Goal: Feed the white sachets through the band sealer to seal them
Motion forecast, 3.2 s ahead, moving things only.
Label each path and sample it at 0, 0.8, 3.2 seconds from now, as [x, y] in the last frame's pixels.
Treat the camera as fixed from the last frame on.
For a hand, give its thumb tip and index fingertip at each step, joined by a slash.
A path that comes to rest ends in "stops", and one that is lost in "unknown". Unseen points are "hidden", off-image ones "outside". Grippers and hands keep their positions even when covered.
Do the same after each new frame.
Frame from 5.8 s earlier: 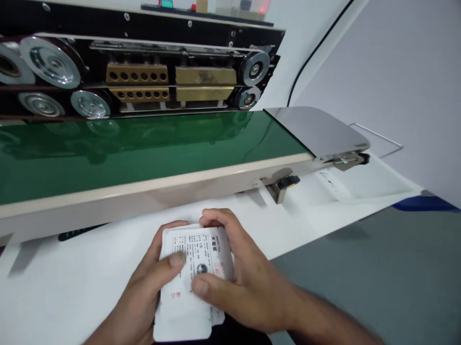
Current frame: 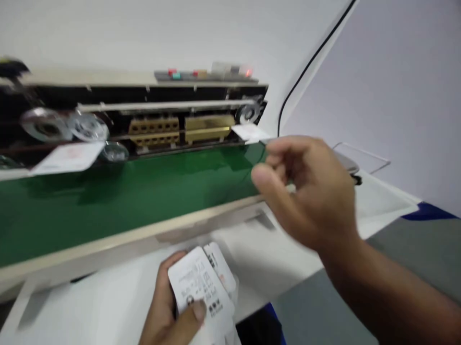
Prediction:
stack of white sachets: [204, 295] [201, 314] [204, 314]
white printed sachet: hidden [231, 259] [236, 147]
white printed sachet: hidden [196, 290] [196, 272]
left hand: [199, 287]/[184, 254] [211, 292]/[183, 264] [196, 281]/[180, 258]
right hand: [255, 171]/[261, 152] [234, 259]/[234, 249] [230, 235]/[238, 210]

